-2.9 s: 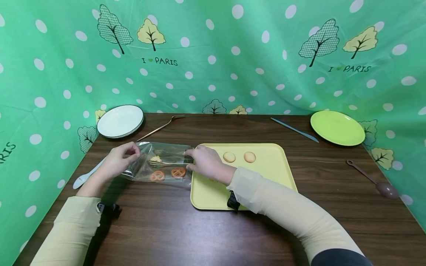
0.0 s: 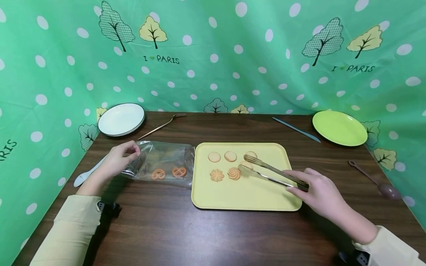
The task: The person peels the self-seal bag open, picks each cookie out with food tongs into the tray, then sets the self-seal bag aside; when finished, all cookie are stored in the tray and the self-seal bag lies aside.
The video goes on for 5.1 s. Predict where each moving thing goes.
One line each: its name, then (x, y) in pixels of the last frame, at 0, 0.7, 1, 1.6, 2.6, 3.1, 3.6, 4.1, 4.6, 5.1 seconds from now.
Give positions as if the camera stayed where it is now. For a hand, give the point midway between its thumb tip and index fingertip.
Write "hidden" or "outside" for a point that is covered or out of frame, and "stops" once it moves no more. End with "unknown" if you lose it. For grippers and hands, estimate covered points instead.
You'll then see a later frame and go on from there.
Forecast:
metal food tongs: (273, 174) (278, 176) (253, 168) (210, 164) (199, 168) (194, 169) (203, 167) (238, 186) (243, 194) (222, 166)
brown pretzel-shaped cookie: (179, 172) (179, 172) (179, 172) (179, 172) (177, 169) (176, 168) (180, 169) (210, 184) (216, 192) (216, 193)
right hand: (292, 182) (297, 185) (271, 175) (226, 168) (215, 172) (211, 172) (219, 171) (255, 190) (261, 199) (240, 171)

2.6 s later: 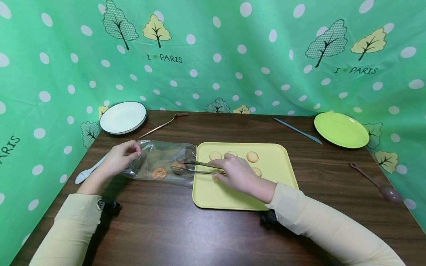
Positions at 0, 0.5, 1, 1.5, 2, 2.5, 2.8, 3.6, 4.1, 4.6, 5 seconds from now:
metal food tongs: (201, 168) (196, 168) (204, 167) (239, 186) (244, 194) (224, 165) (205, 162) (181, 170) (185, 169) (211, 167) (247, 185)
brown pretzel-shaped cookie: (178, 168) (177, 167) (182, 168) (211, 184) (218, 192) stops
brown pretzel-shaped cookie: (159, 173) (159, 173) (159, 173) (159, 173) (159, 173) (159, 173) (159, 173) (158, 172) (162, 169) (187, 166) (217, 181)
right hand: (217, 171) (213, 171) (221, 171) (256, 190) (263, 199) (242, 171) (222, 166) (197, 172) (201, 171) (231, 172) (268, 189)

